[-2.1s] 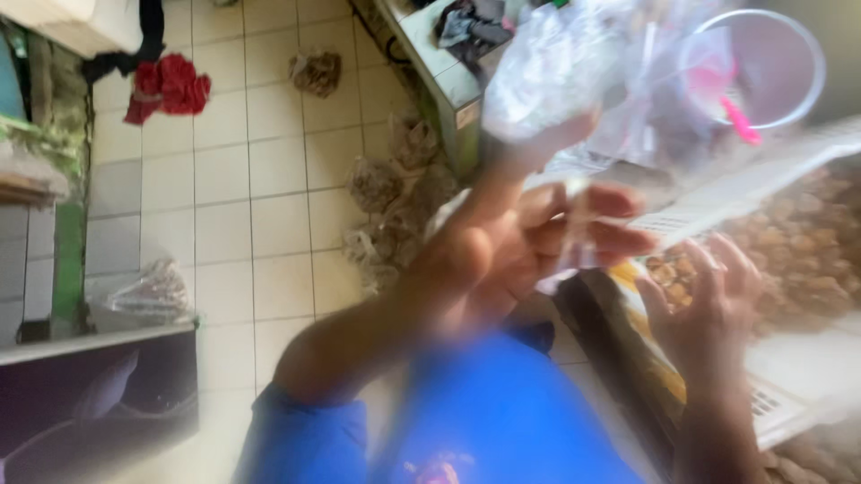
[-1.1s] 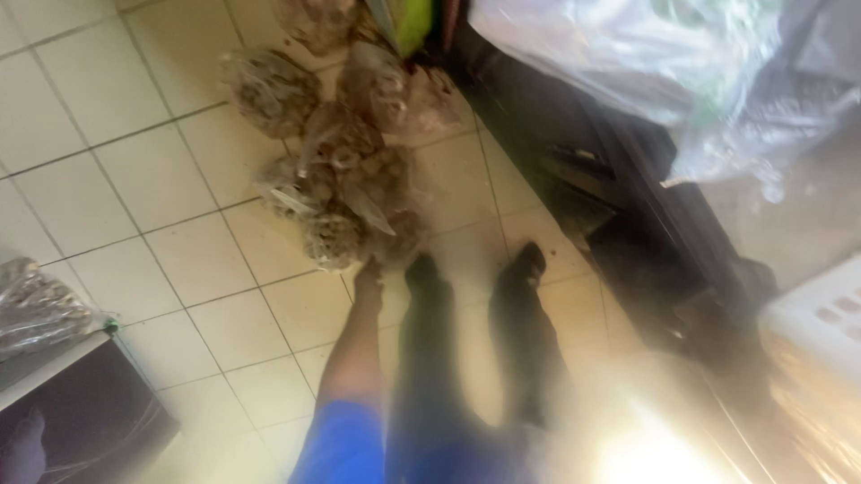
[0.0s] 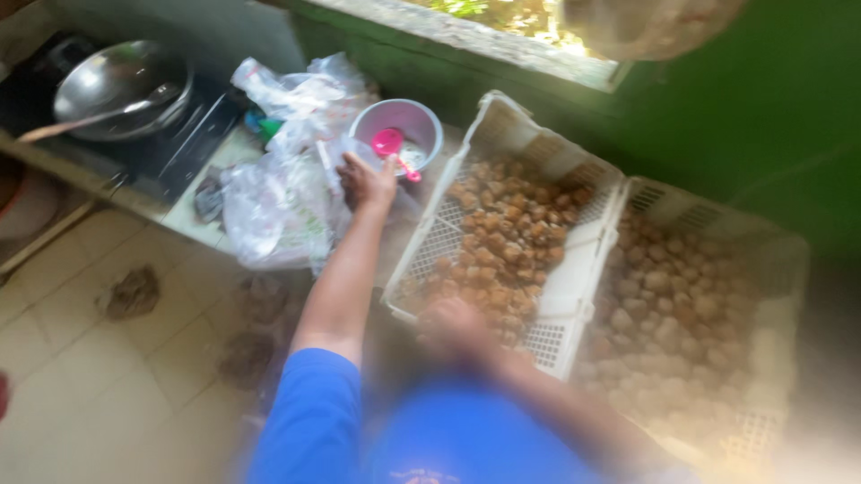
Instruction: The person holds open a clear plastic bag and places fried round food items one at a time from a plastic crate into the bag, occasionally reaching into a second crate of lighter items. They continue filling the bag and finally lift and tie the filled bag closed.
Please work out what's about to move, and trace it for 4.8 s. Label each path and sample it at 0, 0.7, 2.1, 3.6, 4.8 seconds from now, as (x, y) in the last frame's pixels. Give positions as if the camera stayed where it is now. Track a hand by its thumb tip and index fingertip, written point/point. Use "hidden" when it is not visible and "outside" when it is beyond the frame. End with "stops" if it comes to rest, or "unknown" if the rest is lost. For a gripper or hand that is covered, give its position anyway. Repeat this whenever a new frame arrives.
clear plastic bag being filled: (344, 164) (393, 318) (525, 324) (478, 286) (480, 301)
left hand: (395, 150)/(342, 144) (410, 377)/(442, 338) (539, 349)/(546, 338) (450, 290)/(451, 288) (449, 272)/(453, 267)
right hand: (422, 335)/(424, 331) (435, 325)/(443, 274) (559, 360)/(579, 277) (503, 283)/(509, 279) (541, 235)/(536, 224)

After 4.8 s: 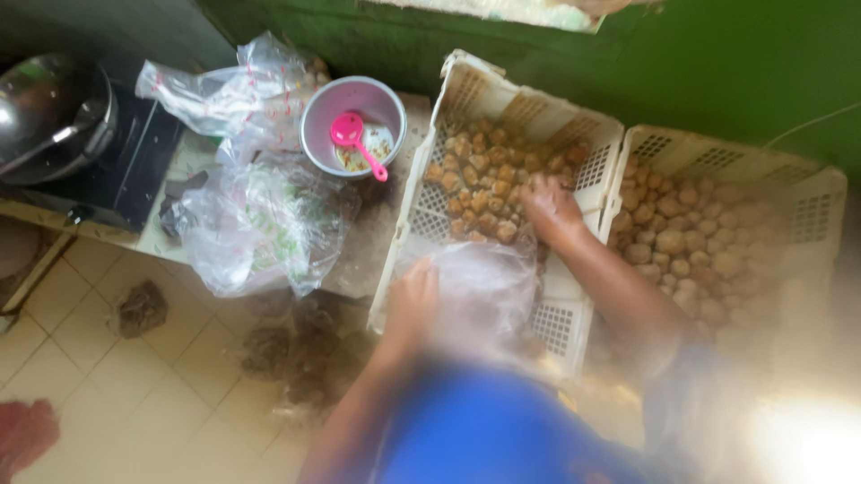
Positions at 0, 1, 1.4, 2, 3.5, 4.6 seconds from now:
clear plastic bag being filled: (474, 296) (471, 274) (464, 282) (469, 277) (468, 273) (477, 279)
pale fried ball: hidden (544, 198) (508, 274) hidden hidden hidden
right hand: (533, 200)/(526, 189) (544, 202)/(545, 194) (513, 270)/(509, 261) (542, 195)/(538, 184) (482, 308)/(466, 286) (507, 210)/(509, 193)

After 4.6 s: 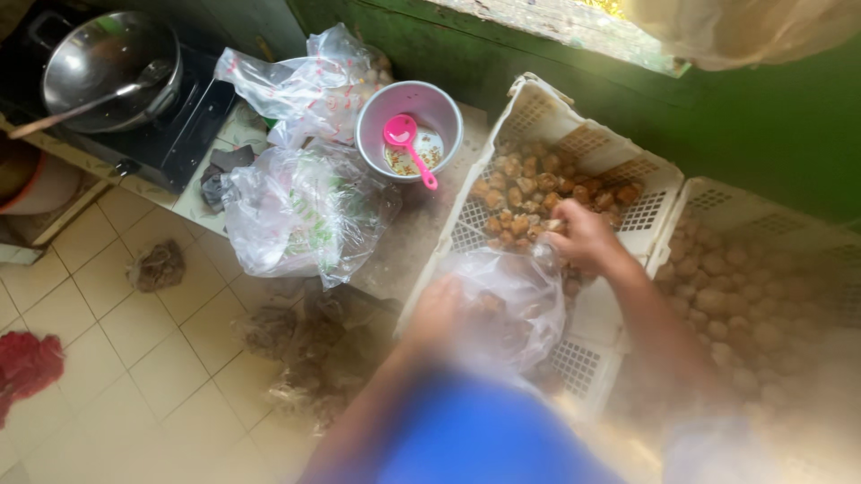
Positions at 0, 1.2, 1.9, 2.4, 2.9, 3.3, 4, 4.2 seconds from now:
golden fried ball: hidden hidden hidden hidden hidden hidden (582, 325) (564, 336)
left hand: (456, 290)/(464, 284) (462, 298)/(477, 297) (470, 296)/(484, 291) (466, 291)/(482, 290) (485, 331)/(486, 321) (472, 297)/(476, 301) (468, 282)/(483, 284) (469, 286)/(484, 286)
right hand: (548, 239)/(553, 223) (532, 243)/(527, 240) (547, 267)/(546, 256) (565, 199)/(559, 189) (539, 266)/(540, 259) (528, 328)/(527, 330) (575, 330)/(581, 318) (554, 344)/(557, 332)

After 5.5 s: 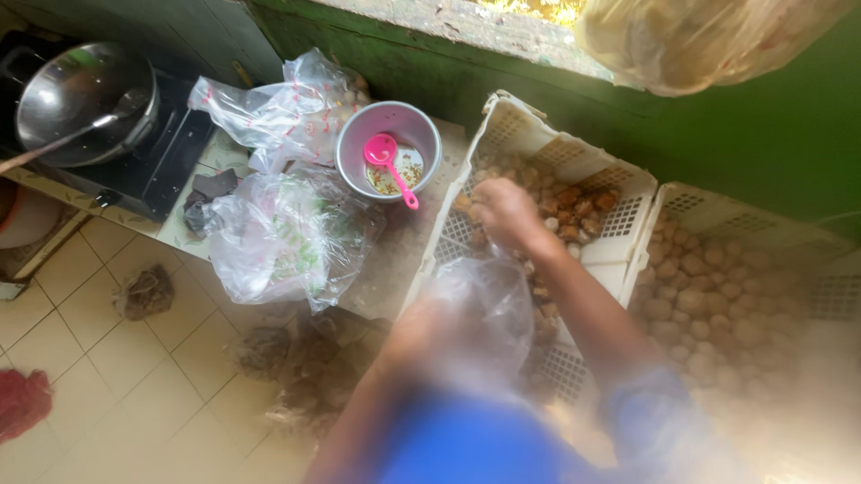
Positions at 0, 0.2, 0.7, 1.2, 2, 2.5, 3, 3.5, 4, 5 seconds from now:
clear plastic bag being filled: (482, 316) (474, 315) (479, 321) (477, 311) (495, 315) (482, 301) (498, 327) (492, 329) (497, 323) (507, 335)
left hand: (459, 297)/(474, 298) (455, 301)/(471, 301) (457, 299)/(475, 296) (455, 295)/(474, 292) (444, 297)/(464, 293) (456, 321)/(466, 327) (464, 340)/(475, 338) (469, 352)/(472, 346) (462, 327)/(437, 298) (515, 333)/(511, 313)
right hand: (478, 208)/(477, 196) (461, 209)/(457, 197) (506, 274)/(501, 271) (516, 194)/(514, 174) (552, 265)/(561, 244) (494, 342)/(489, 337) (532, 239)/(528, 238) (516, 302)/(514, 301) (529, 252)/(531, 245) (539, 392)/(532, 382)

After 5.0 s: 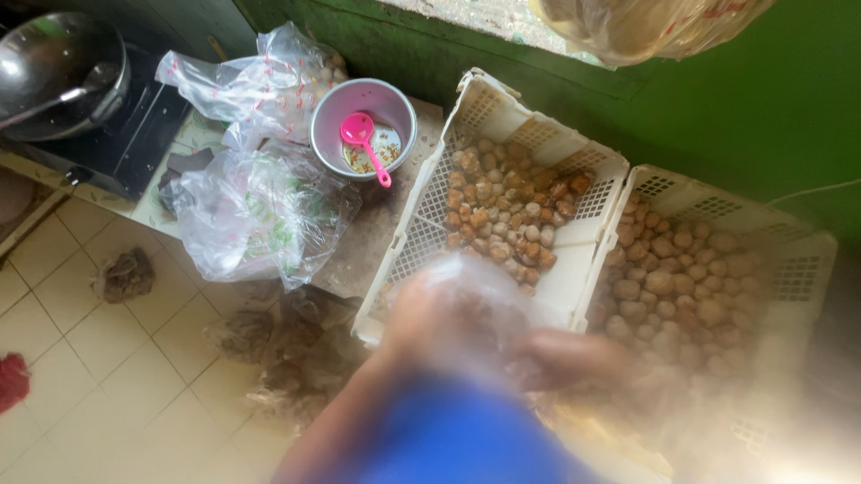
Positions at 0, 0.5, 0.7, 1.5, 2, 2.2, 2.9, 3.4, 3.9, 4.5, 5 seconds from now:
clear plastic bag being filled: (474, 309) (476, 305) (469, 307) (469, 300) (442, 308) (448, 315) (475, 326) (473, 320) (472, 317) (463, 304) (482, 290)
pale fried piece: hidden hidden hidden hidden (459, 315) (478, 307) hidden hidden hidden hidden hidden
left hand: (481, 307)/(479, 289) (471, 312)/(459, 278) (470, 310)/(467, 284) (445, 281)/(461, 265) (426, 275)/(449, 273) (420, 281)/(442, 275) (440, 307)/(458, 301) (432, 297)/(451, 285) (464, 329)/(474, 302) (459, 307)/(463, 302) (435, 293)/(429, 274)
right hand: (506, 366)/(500, 357) (475, 195)/(472, 184) (491, 197)/(495, 178) (506, 181)/(511, 165) (477, 314)/(463, 296) (485, 312)/(473, 291) (552, 273)/(553, 273) (528, 264)/(526, 244) (493, 273)/(490, 274) (494, 304)/(476, 297) (522, 313)/(513, 275)

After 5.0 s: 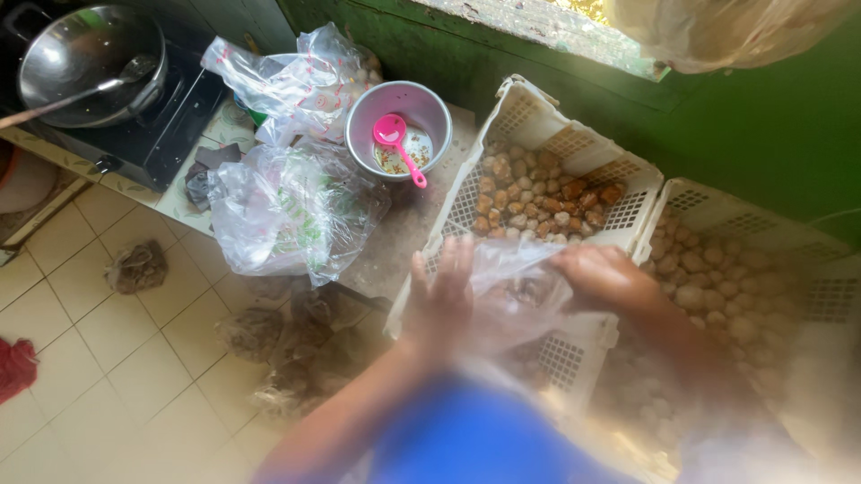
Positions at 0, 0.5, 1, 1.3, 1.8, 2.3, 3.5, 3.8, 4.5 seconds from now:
clear plastic bag being filled: (511, 296) (506, 293) (490, 304) (501, 311) (485, 302) (515, 309) (526, 276) (526, 266) (530, 275)
left hand: (463, 296)/(458, 277) (481, 295)/(474, 283) (471, 304)/(470, 282) (470, 291)/(469, 282) (483, 296)/(477, 271) (480, 292)/(493, 281) (480, 252)/(482, 253) (486, 223)/(497, 233) (489, 235)/(505, 237)
right hand: (551, 321)/(542, 283) (504, 203)/(495, 194) (516, 294)/(502, 291) (528, 318)/(516, 290) (523, 289)/(530, 243) (540, 306)/(549, 270) (568, 266)/(576, 234) (582, 245)/(591, 226) (505, 363)/(506, 356)

